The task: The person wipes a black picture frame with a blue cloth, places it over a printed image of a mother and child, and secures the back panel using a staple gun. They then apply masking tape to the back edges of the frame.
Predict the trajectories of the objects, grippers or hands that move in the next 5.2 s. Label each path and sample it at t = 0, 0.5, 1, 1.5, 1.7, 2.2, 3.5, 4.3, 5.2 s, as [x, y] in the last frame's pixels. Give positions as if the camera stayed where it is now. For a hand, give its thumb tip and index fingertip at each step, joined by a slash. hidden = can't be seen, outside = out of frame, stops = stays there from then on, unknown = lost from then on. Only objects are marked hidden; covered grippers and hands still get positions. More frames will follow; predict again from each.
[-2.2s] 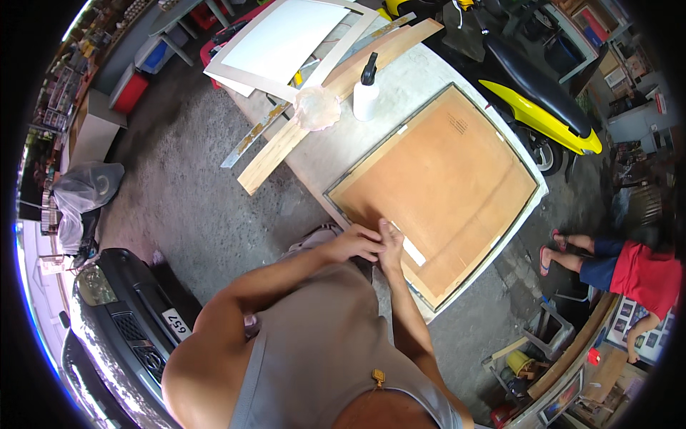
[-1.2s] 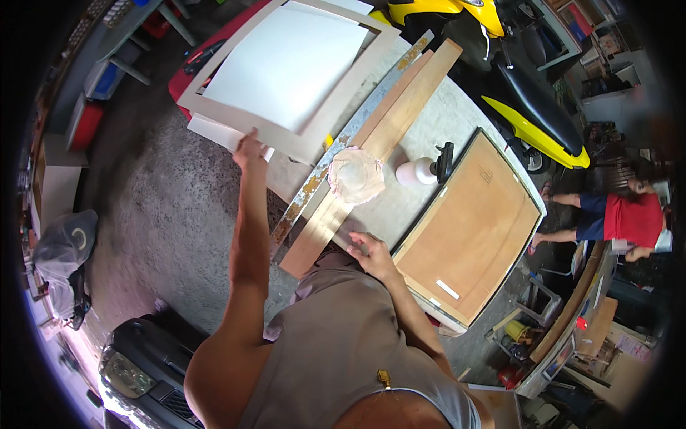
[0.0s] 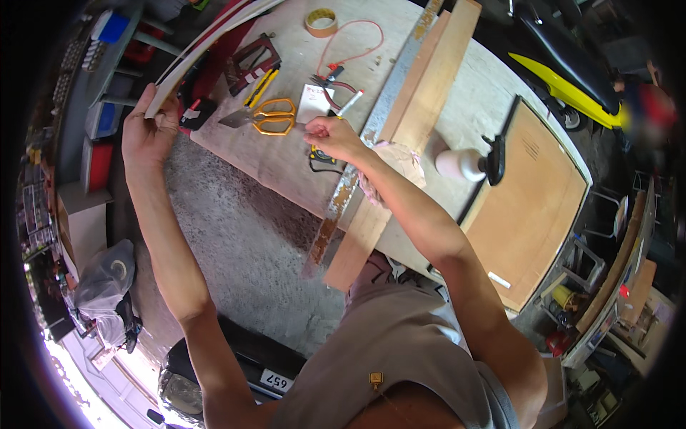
stack of white sheets with beige mat border: [204, 45] [246, 60] [287, 85] [308, 94] [281, 122] stops
dark red staple gun: [251, 62] [332, 133] [433, 237] [495, 311] [517, 285] [487, 289] [509, 237] [532, 195] [541, 177]
left hand: [147, 89]/[166, 79] [176, 100]/[195, 88] [223, 179]/[232, 166] [301, 213]/[289, 210] [425, 248]/[419, 236] [422, 263]/[419, 254] [456, 226]/[453, 212] [479, 195]/[472, 181] [481, 185]/[477, 172]
right hand: [305, 137]/[308, 129] [268, 74]/[267, 61] [316, 183]/[308, 153] [467, 309]/[461, 278] [488, 283]/[484, 256] [470, 293]/[465, 271] [496, 249]/[489, 233] [521, 214]/[518, 207] [531, 196]/[523, 186]

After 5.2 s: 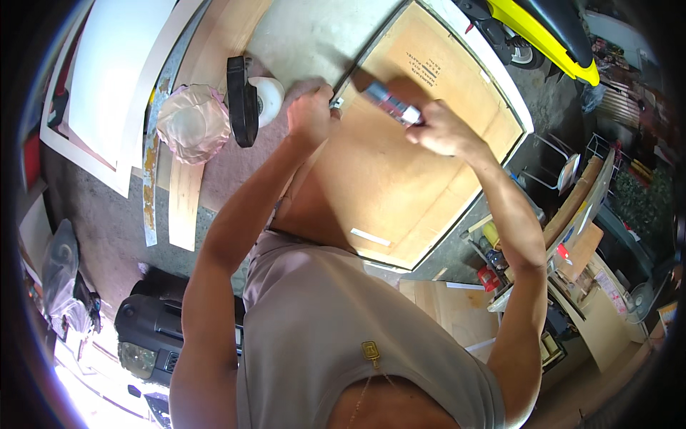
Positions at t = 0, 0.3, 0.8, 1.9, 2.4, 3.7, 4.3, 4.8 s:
dark red staple gun: [393, 105] [410, 57] [435, 49] [447, 86] [494, 97] [494, 153] [491, 152] [467, 189]
left hand: [336, 107]/[331, 90] [371, 54]/[365, 42] [372, 51]/[366, 35] [450, 100]/[438, 90] [478, 108]/[487, 101] [485, 154]/[487, 148] [480, 158]/[482, 150] [456, 191]/[461, 182]
right hand: [407, 128]/[399, 111] [426, 81]/[420, 71] [448, 71]/[442, 61] [447, 119]/[445, 99] [505, 127]/[505, 123] [481, 162]/[485, 157] [477, 170]/[478, 168] [455, 193]/[460, 189]

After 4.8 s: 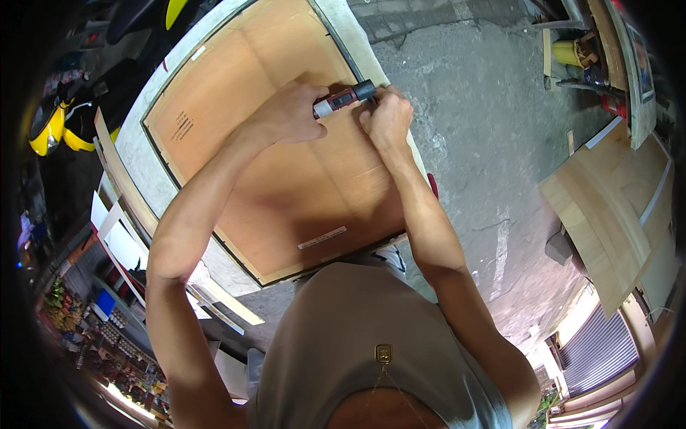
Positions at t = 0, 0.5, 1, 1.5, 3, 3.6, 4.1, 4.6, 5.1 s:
dark red staple gun: [337, 101] [323, 115] [375, 170] [361, 195] [350, 150] [417, 199] [398, 208] [360, 220] [302, 249]
left hand: [314, 128]/[320, 108] [306, 149]/[311, 124] [352, 189]/[355, 172] [348, 225]/[349, 201] [359, 218]/[354, 218] [410, 208]/[415, 208] [403, 214]/[410, 215] [367, 228]/[371, 232] [322, 246]/[329, 246]
right hand: [369, 106]/[371, 93] [377, 114]/[382, 101] [396, 169]/[399, 155] [409, 182]/[415, 165] [371, 176]/[358, 150] [421, 176]/[405, 191] [398, 188]/[383, 195] [350, 201]/[345, 209] [286, 237]/[288, 242]

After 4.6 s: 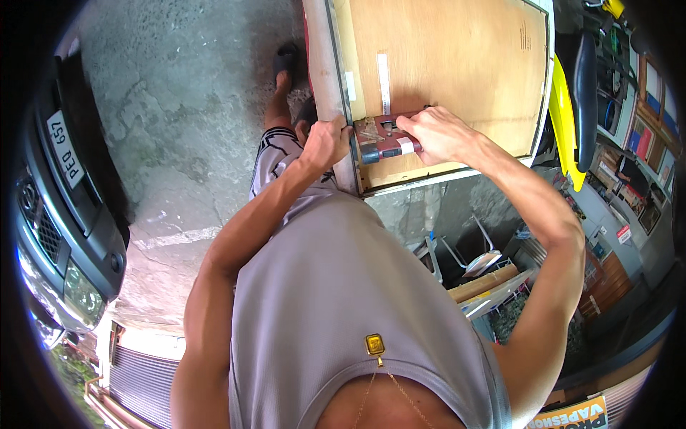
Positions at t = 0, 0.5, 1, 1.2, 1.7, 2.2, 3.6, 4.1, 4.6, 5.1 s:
dark red staple gun: [388, 137] [387, 66] [396, 27] outside outside [519, 152] [534, 124] [541, 102] [538, 78] [541, 36]
left hand: [348, 128]/[341, 131] [340, 70]/[332, 75] [335, 48]/[325, 54] outside/[318, 8] [307, 4]/[304, 4] [516, 87]/[522, 85] [522, 100]/[524, 106] [528, 66]/[531, 72] [524, 63]/[529, 66] [522, 16]/[527, 22]
right hand: [426, 144]/[410, 130] [431, 73]/[411, 61] [433, 31]/[415, 22] outside outside [510, 150]/[506, 147] [532, 121]/[520, 121] [538, 96]/[528, 95] [538, 76]/[528, 75] [543, 31]/[533, 30]

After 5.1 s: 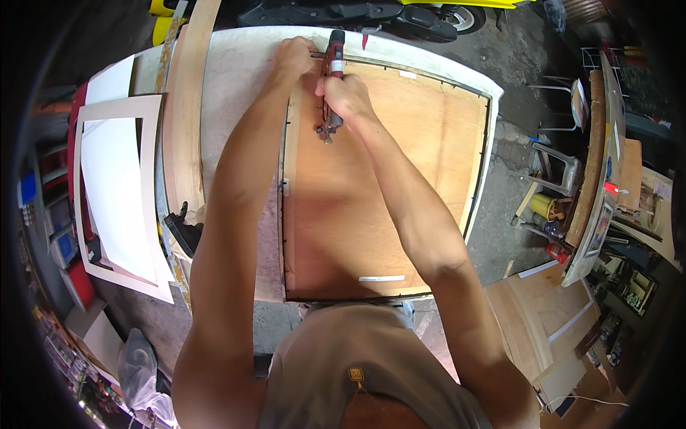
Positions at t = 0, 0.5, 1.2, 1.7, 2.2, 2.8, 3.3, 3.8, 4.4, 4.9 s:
stack of white sheets with beige mat border: [118, 193] [118, 193] [118, 193] [133, 187] [132, 183] [125, 190] [94, 233] [80, 270] [95, 222] [103, 202]
dark red staple gun: [332, 84] [334, 91] [276, 278] [216, 230] [203, 244] stops
left hand: [305, 60]/[313, 49] [307, 58]/[314, 49] [234, 303]/[222, 298] [142, 282]/[139, 292] [151, 268]/[160, 262] [148, 273]/[156, 269] [118, 311]/[119, 302] [131, 331]/[126, 308] [145, 270]/[143, 252] [166, 283]/[159, 273]
right hand: [325, 85]/[326, 95] [323, 101]/[324, 108] [292, 280]/[272, 266] [231, 238]/[234, 229] [165, 202]/[171, 197] [141, 186]/[144, 179] [87, 230]/[86, 219] [86, 290]/[72, 257] [76, 250]/[69, 201] [114, 205]/[111, 167]

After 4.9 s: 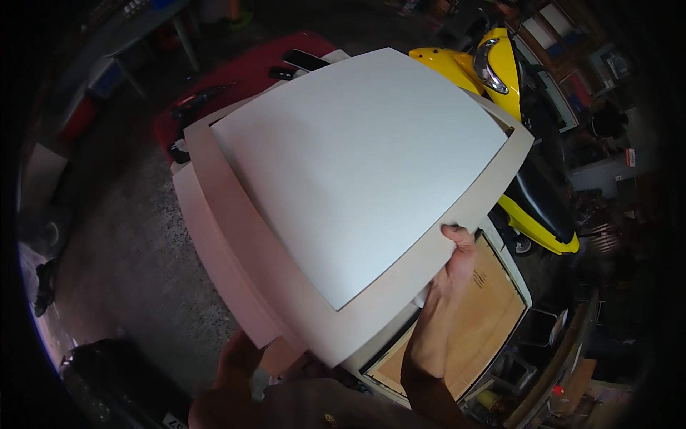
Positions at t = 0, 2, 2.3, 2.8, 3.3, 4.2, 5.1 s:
stack of white sheets with beige mat border: [354, 177] [393, 290] [393, 290] [393, 290] [393, 290] [393, 290] hidden
left hand: [297, 291]/[293, 275] outside outside outside outside [433, 421]/[430, 419] outside
right hand: [441, 230]/[443, 201] outside outside outside outside outside outside

